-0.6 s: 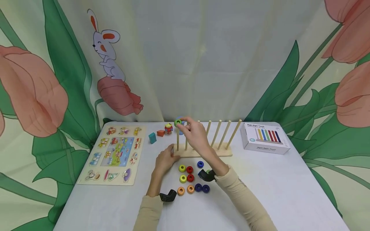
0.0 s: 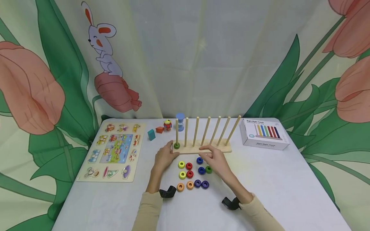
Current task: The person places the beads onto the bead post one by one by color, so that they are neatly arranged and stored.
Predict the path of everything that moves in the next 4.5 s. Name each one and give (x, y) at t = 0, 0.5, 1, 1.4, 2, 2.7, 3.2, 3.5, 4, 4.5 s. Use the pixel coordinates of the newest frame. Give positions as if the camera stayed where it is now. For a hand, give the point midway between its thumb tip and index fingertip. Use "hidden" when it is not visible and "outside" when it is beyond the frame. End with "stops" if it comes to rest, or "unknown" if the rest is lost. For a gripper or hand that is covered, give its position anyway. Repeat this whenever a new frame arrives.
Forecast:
green bead: (209, 169) (209, 169) (200, 151) (183, 120) (177, 143) stops
blue bead: (199, 160) (199, 160) (199, 160) (199, 160) (199, 160) (200, 160) (197, 151) (191, 129) (185, 126) (185, 145)
right hand: (200, 151) (209, 170) (200, 152) (184, 122) (179, 122) (199, 157) (198, 152) (192, 130) (188, 120) (196, 154)

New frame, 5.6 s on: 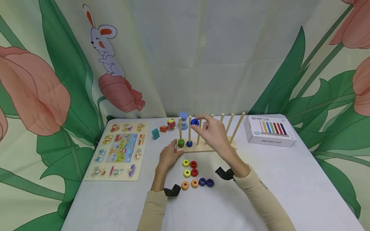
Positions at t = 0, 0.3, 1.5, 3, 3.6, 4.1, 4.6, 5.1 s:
blue bead: (195, 123) (191, 116) (189, 141) stops
purple bead: (210, 183) (210, 183) (210, 180) (197, 144) stops
purple bead: (202, 182) (202, 182) (202, 182) (202, 182) (203, 181) (203, 142) (202, 115) (198, 141)
right hand: (196, 124) (191, 116) (210, 181) (201, 140) (202, 184) (203, 145) (202, 116) (200, 126)

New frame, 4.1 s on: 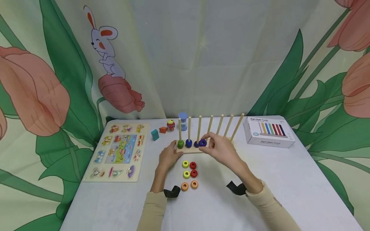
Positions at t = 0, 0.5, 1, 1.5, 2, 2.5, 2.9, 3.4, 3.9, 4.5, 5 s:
purple bead: (203, 142) (201, 116) (198, 141) stops
red bead: (193, 166) (193, 166) (193, 166) (193, 164) (195, 159) (214, 117) (212, 117) (206, 144) stops
red bead: (194, 174) (194, 174) (194, 174) (194, 174) (194, 174) (194, 174) (194, 174) (194, 174) (194, 172) (207, 136) (213, 114)
right hand: (203, 146) (202, 117) (200, 126) (193, 163) (196, 160) (214, 118) (214, 115) (207, 143) (194, 173) (208, 137) (214, 114)

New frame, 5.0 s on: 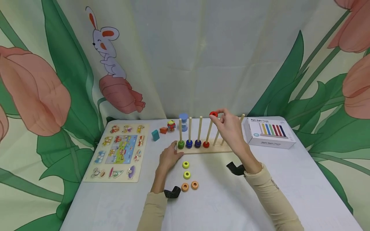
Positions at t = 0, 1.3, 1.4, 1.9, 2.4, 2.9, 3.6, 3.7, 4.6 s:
red bead: (214, 115) (207, 141) stops
orange bead: (195, 185) (197, 178) (199, 170) (226, 117) (216, 141) stops
orange bead: (185, 187) (185, 187) (185, 187) (185, 187) (185, 187) (185, 187) (188, 181) (191, 173) (224, 115)
right hand: (214, 115) (197, 180) (200, 172) (226, 119) (225, 117) (195, 164) (190, 182) (193, 175) (226, 116)

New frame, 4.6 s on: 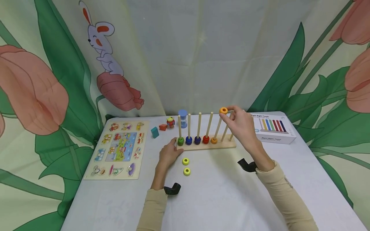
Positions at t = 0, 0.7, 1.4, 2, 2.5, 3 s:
orange bead: (224, 111) (214, 137) stops
yellow bead: (187, 171) (187, 171) (193, 159) (233, 109) (222, 139) (222, 139)
right hand: (225, 112) (192, 164) (194, 160) (235, 110) (226, 120) (192, 156)

